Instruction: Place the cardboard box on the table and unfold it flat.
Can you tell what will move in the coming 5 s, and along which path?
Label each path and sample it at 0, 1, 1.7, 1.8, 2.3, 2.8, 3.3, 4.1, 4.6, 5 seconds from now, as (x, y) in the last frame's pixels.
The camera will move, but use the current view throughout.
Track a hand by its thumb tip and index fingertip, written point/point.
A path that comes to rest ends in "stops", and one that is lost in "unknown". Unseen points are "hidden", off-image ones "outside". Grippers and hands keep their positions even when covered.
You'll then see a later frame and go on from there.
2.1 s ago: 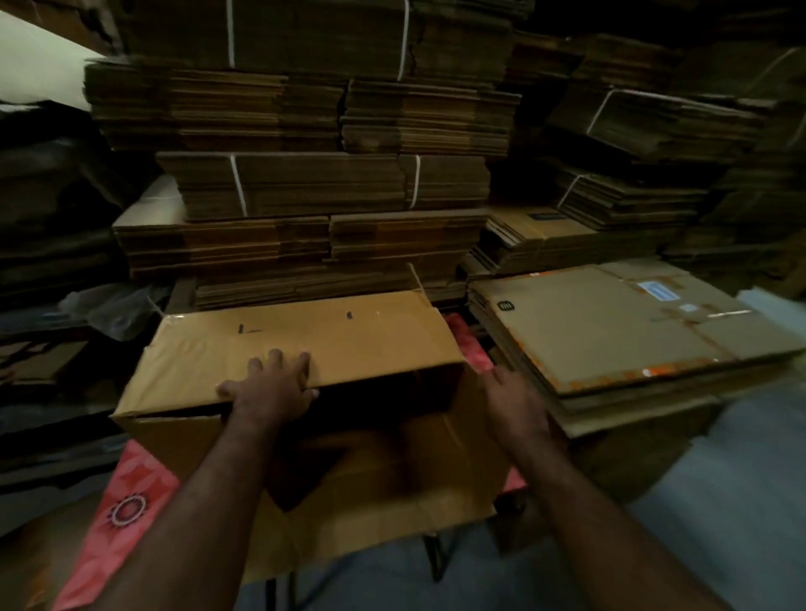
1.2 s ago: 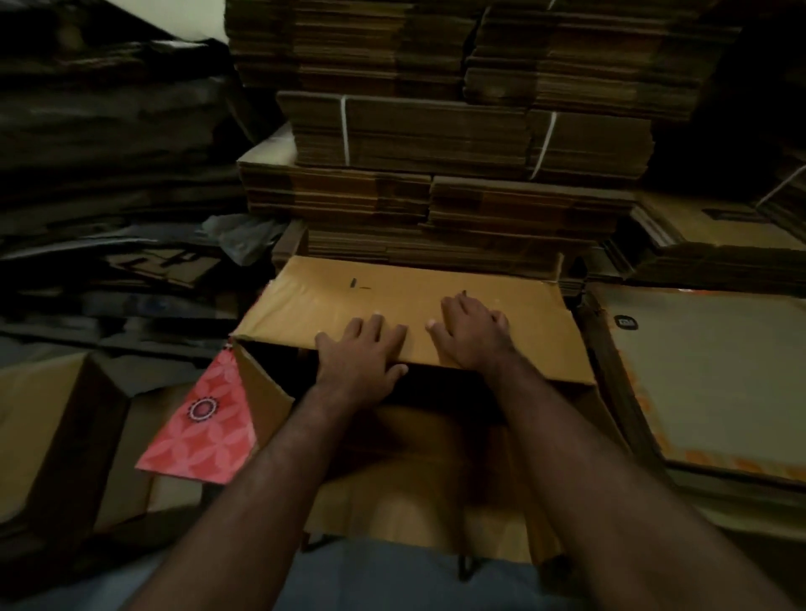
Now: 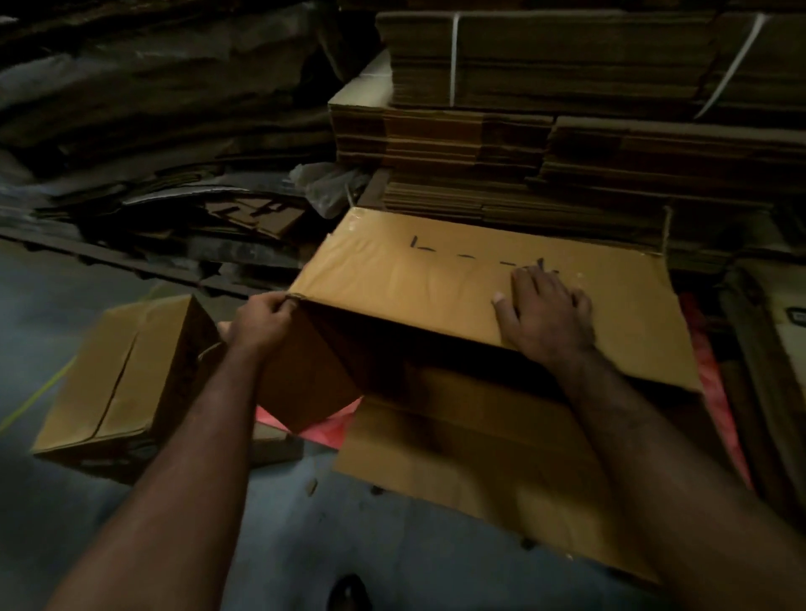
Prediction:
brown boAt cardboard box with blue-printed tape: (491, 359) (406, 372) (381, 373) (394, 380) (421, 391) (483, 392) (482, 372) (346, 318) (411, 263) outside
left hand: (290, 298)/(291, 295) (275, 407)/(283, 413) (248, 409)/(278, 419) (243, 427)/(280, 440) (282, 463)/(294, 467) (356, 453)/(381, 461) (377, 458)/(365, 449) (267, 285)/(252, 274) (327, 190)/(312, 161) (732, 190)/(653, 164)
right hand: (499, 296)/(517, 274) (401, 383)/(416, 354) (399, 446)/(395, 427) (407, 504)/(401, 471) (516, 460)/(527, 457) (641, 451)/(605, 456) (600, 416)/(580, 433) (525, 340)/(534, 340) outside outside

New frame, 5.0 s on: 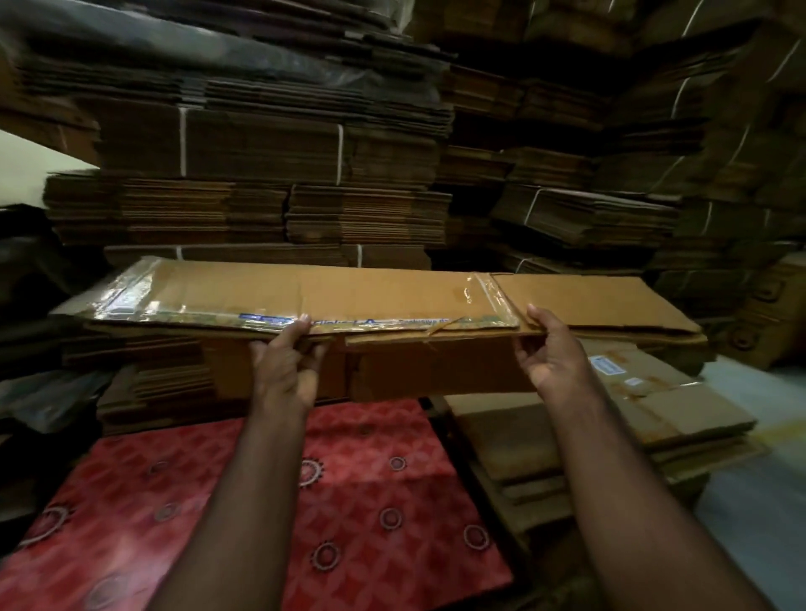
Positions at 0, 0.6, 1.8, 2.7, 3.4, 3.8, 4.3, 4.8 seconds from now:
brown boAt cardboard box with blue-printed tape: (384, 317) (612, 289) (634, 371) (520, 411) stops
left hand: (311, 321)/(284, 316) (521, 320)/(496, 317) (564, 453)/(561, 462) (307, 510)/(288, 495) outside outside outside outside
right hand: (522, 309)/(525, 313) (666, 305)/(665, 311) (636, 444)/(674, 440) (343, 497)/(344, 471) outside outside outside outside

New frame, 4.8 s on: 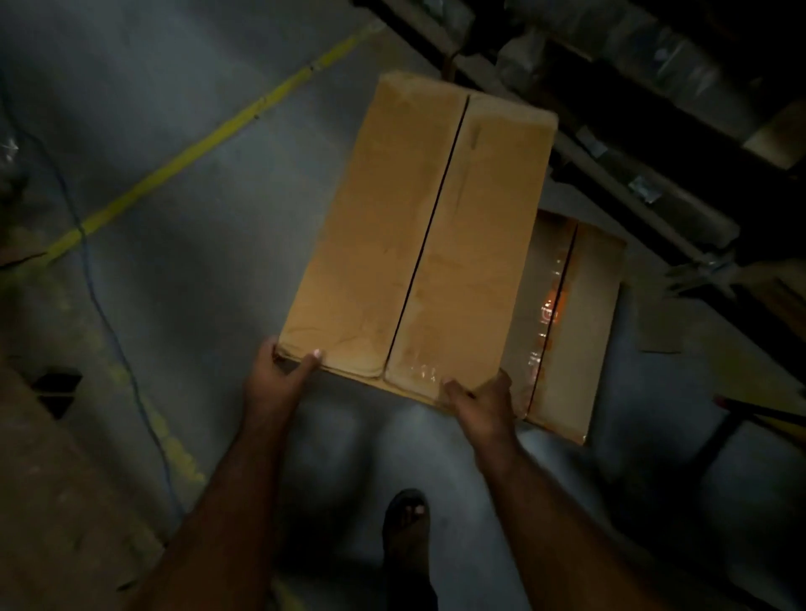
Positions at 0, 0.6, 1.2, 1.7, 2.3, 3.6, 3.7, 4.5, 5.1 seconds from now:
brown boAt cardboard box with barcode labels: (422, 239) (427, 234) (710, 210) hidden hidden hidden hidden hidden hidden
left hand: (328, 354)/(300, 346) (303, 273)/(245, 288) unknown
right hand: (442, 382)/(485, 374) (537, 322)/(581, 305) unknown

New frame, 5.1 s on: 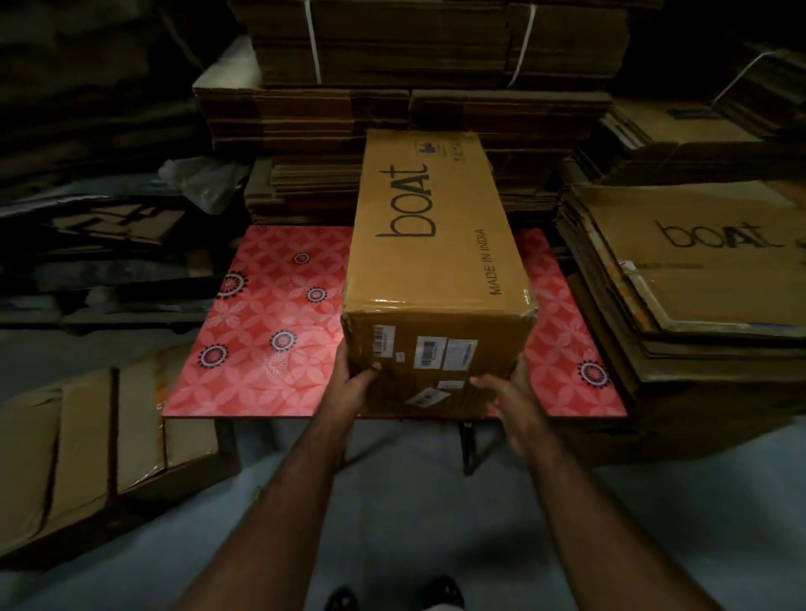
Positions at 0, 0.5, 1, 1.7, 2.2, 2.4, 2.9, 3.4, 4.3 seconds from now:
brown boAt cardboard box with barcode labels: (435, 271) (440, 266) (413, 277) (418, 268) (415, 269) (414, 269) (387, 264) (408, 281) (425, 281)
left hand: (377, 373)/(359, 336) (405, 359)/(400, 343) (414, 388)/(415, 373) (368, 245)/(356, 246) (368, 236)/(322, 228) (367, 238)/(322, 231) (371, 200)/(321, 183) (425, 237)/(404, 202) (364, 274)/(314, 245)
right hand: (468, 383)/(502, 342) (439, 282)/(461, 213) (416, 307)/(396, 254) (454, 261)/(478, 228) (451, 236)/(491, 227) (450, 237)/(486, 229) (439, 281)/(460, 258) (376, 323)/(439, 315) (396, 270)/(411, 245)

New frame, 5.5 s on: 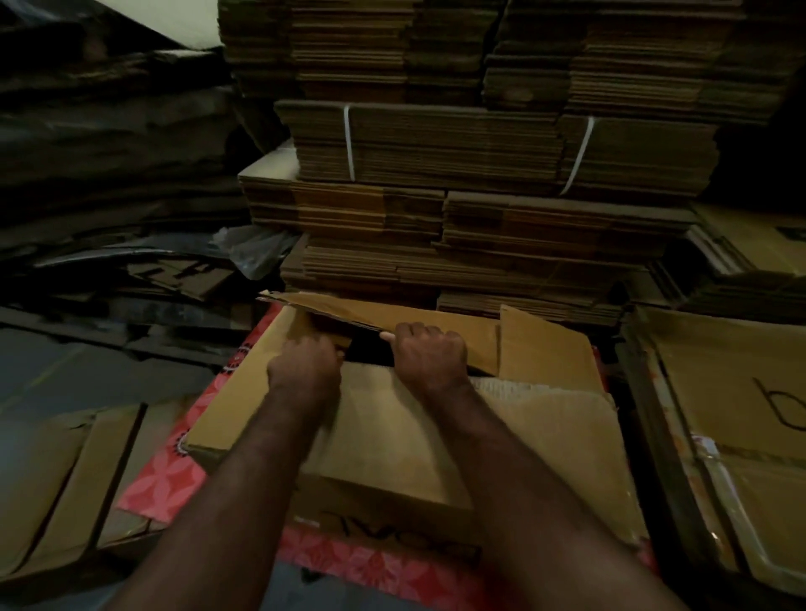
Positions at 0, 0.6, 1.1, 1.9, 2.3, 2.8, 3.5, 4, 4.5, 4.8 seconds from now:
brown boAt cardboard box with barcode labels: (428, 422) (432, 430) (434, 437) (404, 422) (354, 430) (322, 454) (322, 426) (315, 438) (340, 440) (339, 438)
left hand: (347, 363)/(327, 360) (342, 365)/(322, 373) (210, 275)/(204, 284) (251, 344)/(252, 350) (232, 341)/(252, 344) (211, 346)/(223, 371) (210, 438)/(222, 369) (330, 415)/(329, 375) (393, 437)/(380, 380) (393, 435)/(379, 380)
right hand: (391, 340)/(410, 343) (394, 333)/(413, 340) (397, 340)/(417, 352) (372, 364)/(389, 355) (369, 375)/(392, 373) (358, 366)/(376, 383) (305, 485)/(328, 454) (352, 442)/(409, 421) (549, 470)/(618, 447) (541, 492)/(551, 455)

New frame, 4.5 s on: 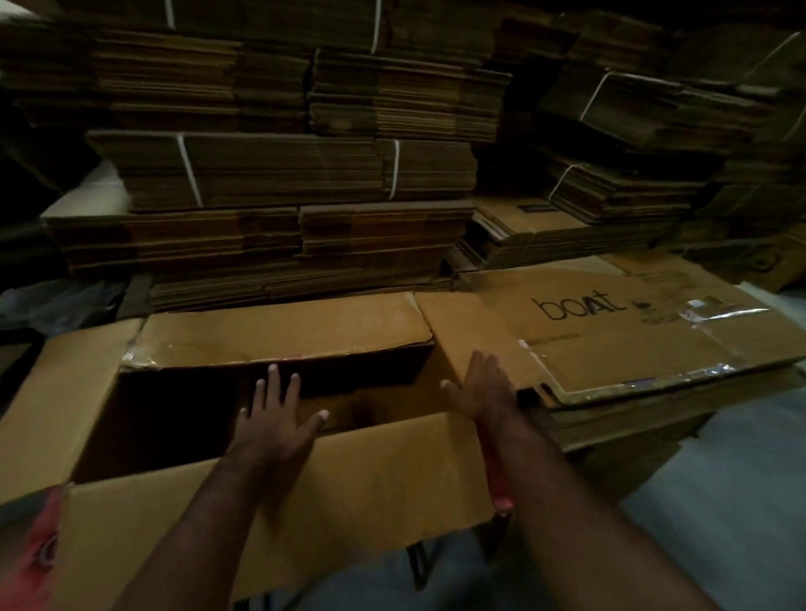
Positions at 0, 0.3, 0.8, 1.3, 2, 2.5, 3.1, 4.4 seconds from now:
brown boAt cardboard box with barcode labels: (277, 435) (275, 434) (306, 422) (301, 413) (321, 421) (317, 414) (274, 452) (314, 425)
left hand: (326, 410)/(296, 372) (324, 410)/(295, 374) (320, 410)/(287, 372) (321, 407)/(287, 364) (319, 409)/(292, 364) (321, 398)/(298, 370) (260, 586)/(245, 515) (116, 383)/(42, 346)
right hand: (444, 384)/(478, 354) (443, 404)/(441, 379) (329, 409)/(344, 367) (333, 357)/(343, 293) (330, 310)/(334, 303) (336, 417)/(343, 378) (357, 562)/(359, 501) (407, 347)/(456, 291)

